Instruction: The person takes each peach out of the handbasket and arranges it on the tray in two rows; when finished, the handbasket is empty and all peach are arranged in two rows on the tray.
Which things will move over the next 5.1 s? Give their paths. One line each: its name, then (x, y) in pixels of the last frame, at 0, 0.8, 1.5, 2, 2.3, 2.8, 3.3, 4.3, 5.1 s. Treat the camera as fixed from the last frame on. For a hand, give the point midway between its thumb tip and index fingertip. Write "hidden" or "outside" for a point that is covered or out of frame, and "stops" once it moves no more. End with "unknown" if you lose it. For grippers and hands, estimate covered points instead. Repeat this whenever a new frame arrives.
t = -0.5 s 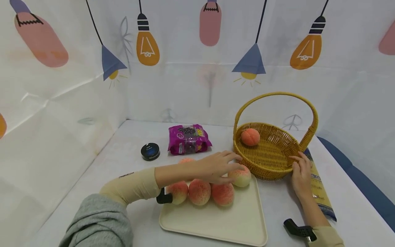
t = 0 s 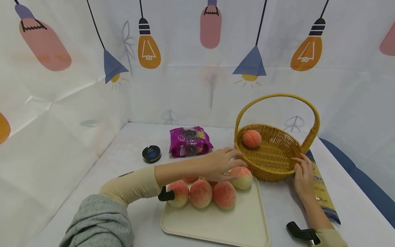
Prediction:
left hand: (244, 174) (252, 148) (259, 139) (261, 140) (262, 141) (266, 144) (265, 143) (259, 145) (258, 144)

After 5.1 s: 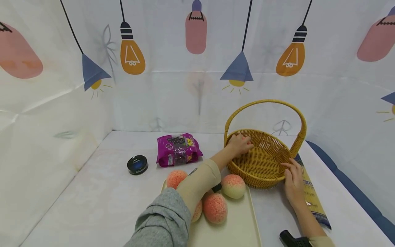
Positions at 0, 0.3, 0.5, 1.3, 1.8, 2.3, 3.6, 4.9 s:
pink-red peach: (246, 146) (246, 147) (246, 148) (257, 145) (259, 152) (262, 160) (248, 208) (244, 218)
left hand: (248, 149) (250, 152) (255, 151) (268, 150) (269, 157) (270, 169) (255, 222) (249, 226)

